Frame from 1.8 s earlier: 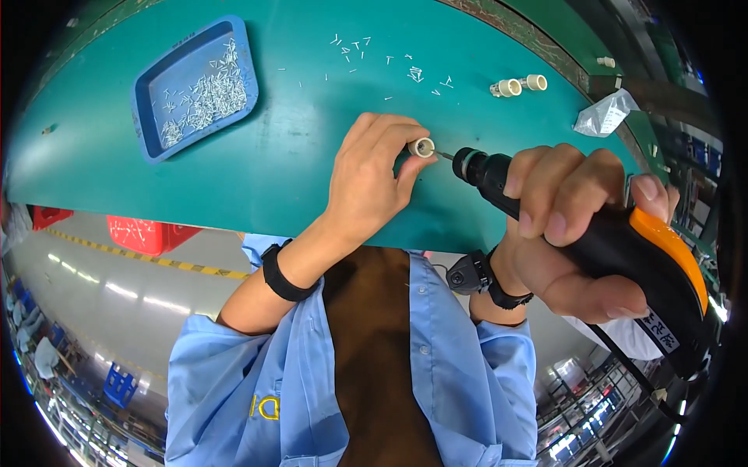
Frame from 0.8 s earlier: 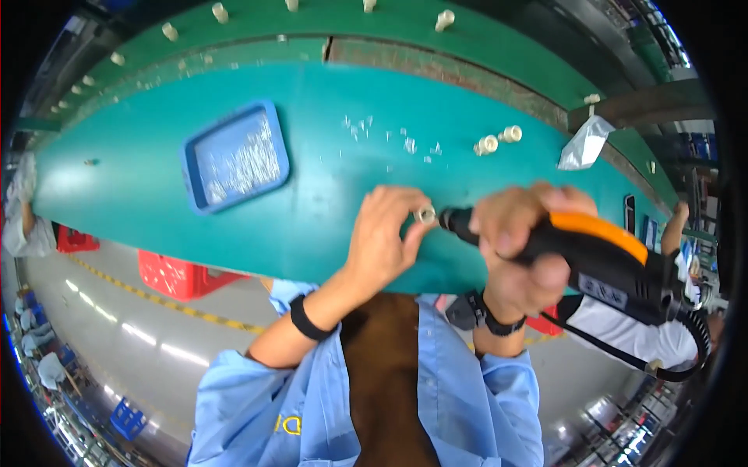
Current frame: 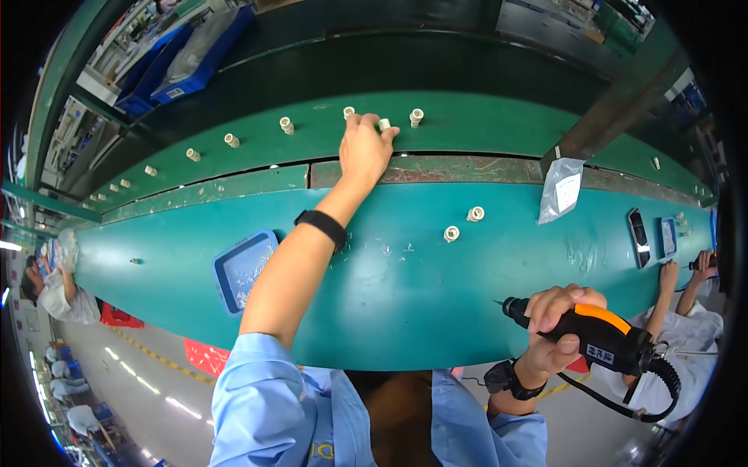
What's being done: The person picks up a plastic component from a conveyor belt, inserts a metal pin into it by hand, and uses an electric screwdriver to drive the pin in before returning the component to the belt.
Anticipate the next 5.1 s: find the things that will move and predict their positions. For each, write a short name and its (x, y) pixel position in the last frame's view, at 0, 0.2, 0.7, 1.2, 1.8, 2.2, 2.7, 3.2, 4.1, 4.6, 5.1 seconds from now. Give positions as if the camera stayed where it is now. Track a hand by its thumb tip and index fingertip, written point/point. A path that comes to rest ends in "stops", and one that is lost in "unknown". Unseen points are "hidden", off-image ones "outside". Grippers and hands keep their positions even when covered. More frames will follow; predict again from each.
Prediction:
black and orange electric screwdriver: (584, 330) (589, 329) (579, 334) (495, 278) (483, 275) (512, 306) (500, 348) (484, 363) (452, 351) (438, 337) (426, 325)
cream cylindrical plastic component: (385, 125) (408, 139) stops
cream cylindrical plastic component: (349, 113) (349, 113) (376, 117) (398, 309) (404, 315) (402, 295) (392, 304) stops
small metal pin: hidden hidden hidden hidden (382, 275) (400, 286) (383, 317) (385, 323) hidden hidden hidden
left hand: (389, 128)/(374, 122) (365, 114)/(348, 108) (390, 135)/(386, 121) (396, 318)/(396, 305) (404, 320)/(403, 306) (404, 304)/(403, 289) (403, 308)/(394, 285) (403, 311)/(398, 305) (404, 308)/(387, 310) (401, 304)/(388, 309) unknown
right hand: (573, 352)/(576, 289) (577, 355)/(581, 290) (577, 357)/(576, 282) (491, 278)/(479, 219) (485, 276)/(466, 225) (551, 329)/(532, 248) (562, 410)/(525, 321) (544, 438)/(506, 347) (490, 409)/(450, 303) (449, 376)/(422, 273) (415, 343)/(403, 259)

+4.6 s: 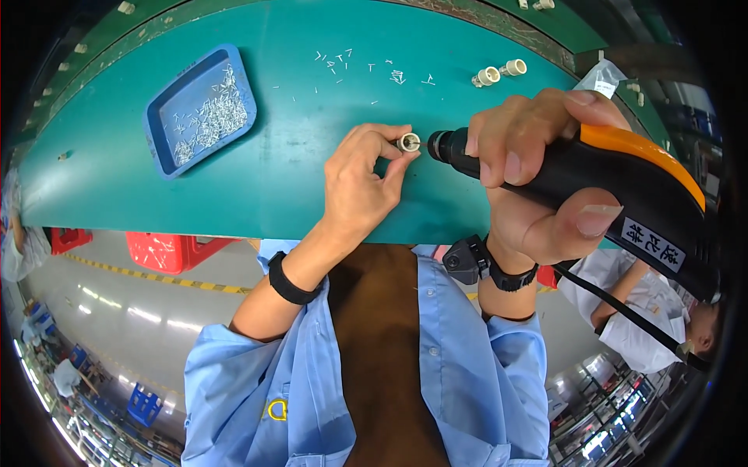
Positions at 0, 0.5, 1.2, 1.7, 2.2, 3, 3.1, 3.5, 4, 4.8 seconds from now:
black and orange electric screwdriver: (590, 177) (570, 152) (610, 203) (633, 236) (613, 227) (594, 208) (588, 199) (561, 170) (566, 163) (652, 246)
cream cylindrical plastic component: (409, 142) (409, 141) (408, 140) (412, 142) (412, 142) (411, 143) (412, 147) (411, 147) (411, 145) outside
right hand: (612, 249)/(552, 72) (575, 177)/(512, 46) (670, 258)/(641, 89) (658, 348)/(688, 205) (640, 359)/(677, 189) (624, 328)/(643, 134) (621, 320)/(628, 117) (601, 286)/(562, 80) (528, 182)/(515, 86) (652, 265)/(647, 194)

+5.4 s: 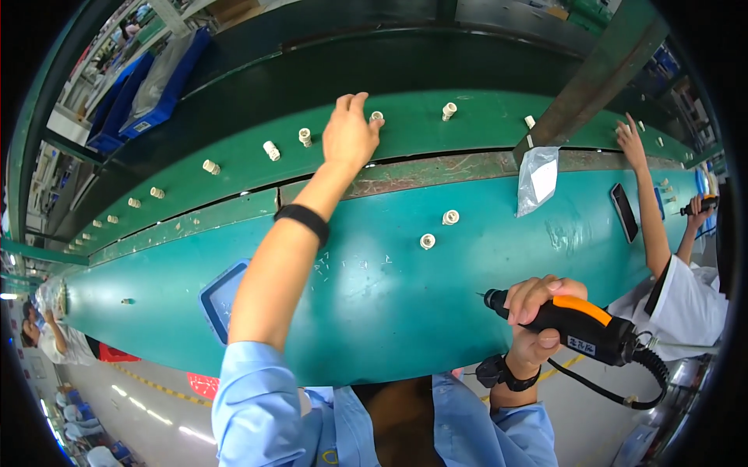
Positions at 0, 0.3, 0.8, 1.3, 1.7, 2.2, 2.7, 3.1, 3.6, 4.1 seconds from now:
black and orange electric screwdriver: (565, 323) (572, 330) (554, 358) (481, 330) (456, 278) (472, 279) (485, 324) (454, 340) (454, 339) (454, 362)
cream cylindrical plastic component: (376, 118) (376, 115) (379, 310) (389, 335) (389, 328) (391, 314) stops
small metal pin: hidden hidden hidden hidden (357, 288) (359, 299) (342, 336) (387, 295) hidden hidden
left hand: (373, 119)/(365, 106) (380, 121)/(380, 117) (385, 314)/(386, 300) (390, 338)/(389, 326) (392, 330)/(390, 318) (394, 317)/(391, 303) (389, 312)/(373, 288) (377, 304)/(374, 297) (352, 296)/(352, 290) (352, 299)/(349, 294)
right hand: (549, 347)/(556, 281) (559, 358)/(557, 290) (543, 388)/(543, 307) (494, 353)/(471, 263) (443, 283)/(434, 217) (479, 290)/(456, 220) (548, 367)/(497, 267) (515, 389)/(459, 285) (512, 390)/(460, 298) (527, 427)/(456, 344)

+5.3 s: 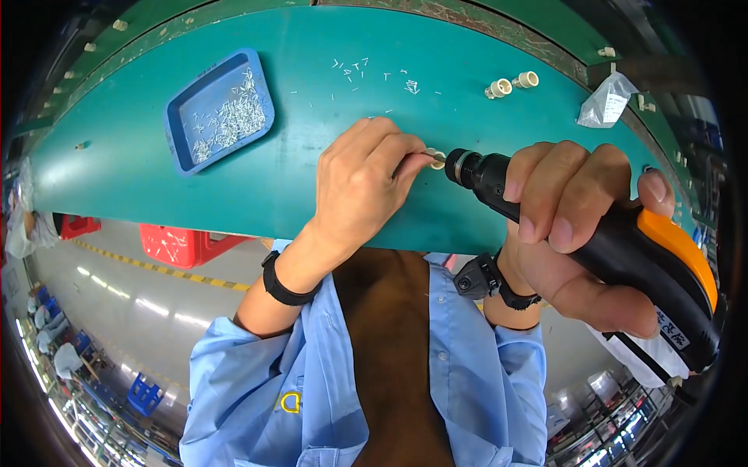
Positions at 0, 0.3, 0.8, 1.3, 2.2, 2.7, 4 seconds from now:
black and orange electric screwdriver: (602, 233) (606, 255) (594, 220) (575, 191) (643, 216) (619, 156) (602, 240)
left hand: (421, 159)/(413, 150) (431, 180)/(426, 159) (440, 170)/(435, 148) (443, 170)/(437, 149) (440, 170)/(438, 144) (407, 149)/(399, 110) (438, 164)/(435, 142)
right hand: (624, 365)/(670, 185) (623, 399)/(671, 201) (636, 319)/(632, 140) (616, 285)/(581, 111) (695, 309)/(714, 192) (659, 189)/(637, 96) (636, 348)/(663, 193)

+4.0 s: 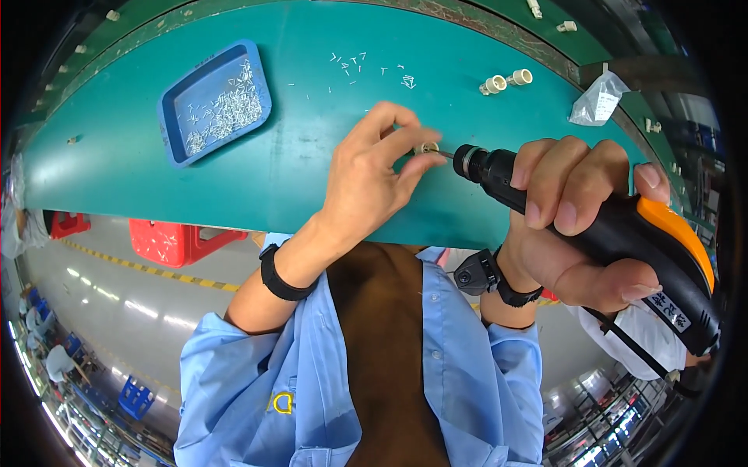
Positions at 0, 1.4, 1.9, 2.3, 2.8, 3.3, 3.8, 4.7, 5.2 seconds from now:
black and orange electric screwdriver: (602, 222) (569, 158) (677, 273) (657, 263) (645, 242) (648, 265) (629, 217) (523, 89) (529, 100)
cream cylindrical plastic component: (428, 147) (426, 150) (432, 145) (472, 3) outside stops
cream cylindrical plastic component: hidden hidden outside outside outside outside (418, 160) (434, 159) (427, 155)
left hand: (434, 158)/(431, 136) (435, 162)/(430, 139) (433, 157)/(437, 138) outside outside outside (423, 171)/(432, 149) (432, 179)/(436, 144) (357, 129)/(345, 101)
right hand: (639, 327)/(658, 173) (525, 159)/(511, 81) (684, 353)/(719, 246) (653, 294)/(659, 224) (634, 270)/(640, 211) (645, 282)/(641, 210) (645, 246)/(643, 158) (506, 79)/(486, 24) (516, 88)/(500, 25)

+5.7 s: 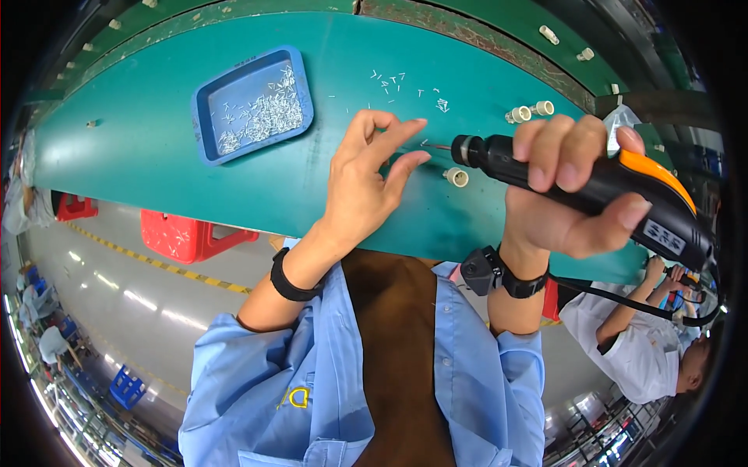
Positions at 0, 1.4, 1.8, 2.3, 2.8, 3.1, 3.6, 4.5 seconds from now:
black and orange electric screwdriver: (596, 187) (612, 252) (609, 259) (611, 241) (597, 209) (594, 208) (581, 206) (602, 267)
small metal pin: (424, 142) (453, 188) hidden hidden hidden hidden hidden hidden
left hand: (413, 155)/(417, 127) (454, 191)/(449, 179) (451, 195)/(444, 185) (453, 188)/(443, 184) (456, 184)/(443, 182) (457, 185)/(443, 183) (455, 183)/(444, 180) (451, 201)/(437, 192)
right hand: (641, 228)/(631, 119) (634, 350)/(663, 231) (621, 350)/(653, 223) (626, 305)/(621, 159) (595, 229)/(580, 116) (598, 232)/(575, 123) (585, 204)/(573, 123) (624, 353)/(647, 236)

